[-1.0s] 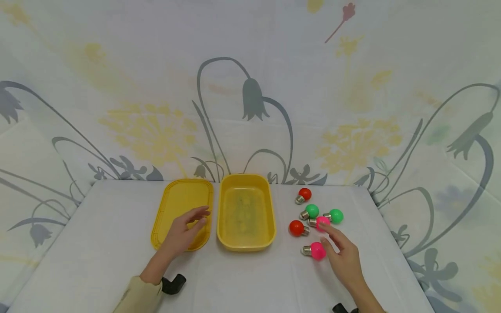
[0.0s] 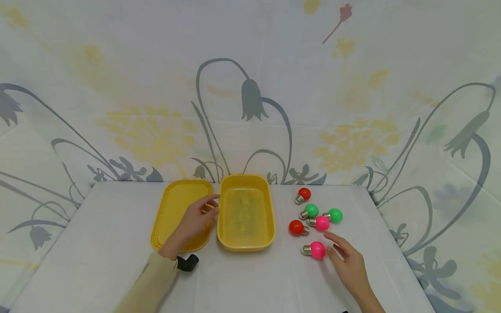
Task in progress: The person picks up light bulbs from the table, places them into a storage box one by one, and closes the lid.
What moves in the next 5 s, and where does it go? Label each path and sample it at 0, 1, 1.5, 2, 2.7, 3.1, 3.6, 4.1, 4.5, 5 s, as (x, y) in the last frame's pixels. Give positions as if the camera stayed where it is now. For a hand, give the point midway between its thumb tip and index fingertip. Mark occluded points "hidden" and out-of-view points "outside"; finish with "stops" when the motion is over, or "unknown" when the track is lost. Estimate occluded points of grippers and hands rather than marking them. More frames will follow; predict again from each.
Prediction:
pink light bulb: (315, 250) (315, 250) (316, 250) (316, 249) (317, 250) (317, 250) (316, 247) (314, 245) (311, 242) (308, 236)
left hand: (222, 202) (229, 199) (230, 199) stops
right hand: (327, 239) (320, 245) (318, 248) (318, 247) (319, 248) (320, 247) (318, 245) (316, 242) (314, 239) (311, 234)

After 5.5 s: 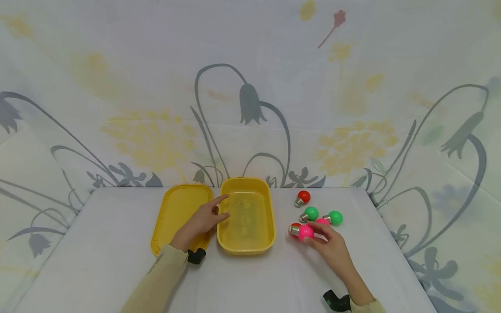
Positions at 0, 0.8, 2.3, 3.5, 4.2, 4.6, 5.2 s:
pink light bulb: (304, 232) (298, 222) (280, 206) (271, 201) (265, 198) (260, 196) (253, 193)
right hand: (307, 230) (300, 218) (282, 205) (273, 198) (268, 196) (263, 193) (256, 191)

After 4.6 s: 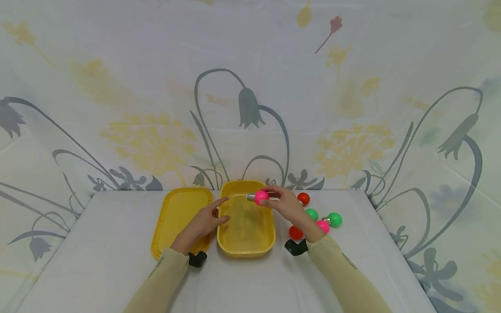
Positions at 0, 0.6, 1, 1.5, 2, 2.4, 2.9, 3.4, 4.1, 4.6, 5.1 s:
pink light bulb: (259, 198) (252, 195) (250, 195) (246, 195) (241, 194) (239, 195) (239, 196) (238, 196) (236, 200) stops
right hand: (263, 195) (256, 193) (253, 193) (250, 192) (244, 192) (242, 193) (243, 193) (241, 196) (239, 200) stops

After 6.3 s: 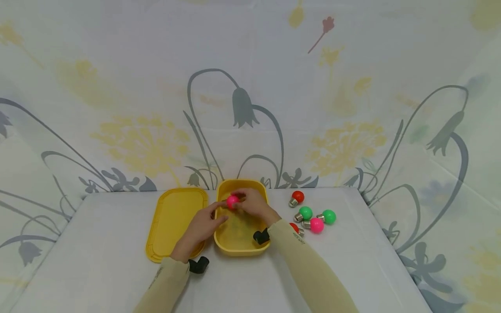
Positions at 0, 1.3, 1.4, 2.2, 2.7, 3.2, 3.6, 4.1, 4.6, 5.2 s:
right hand: (234, 199) (235, 192) (235, 192) (250, 193) (275, 198) (289, 210) (295, 217) (294, 223) (293, 226) (292, 227)

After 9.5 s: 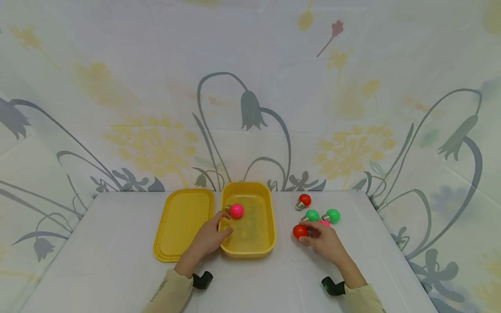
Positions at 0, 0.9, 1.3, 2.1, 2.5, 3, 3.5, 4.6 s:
red light bulb: (301, 232) (298, 231) (297, 228) (292, 219) (289, 217) (286, 214) (283, 210) (273, 206)
right hand: (301, 231) (299, 229) (297, 226) (292, 217) (289, 215) (286, 211) (282, 208) (273, 204)

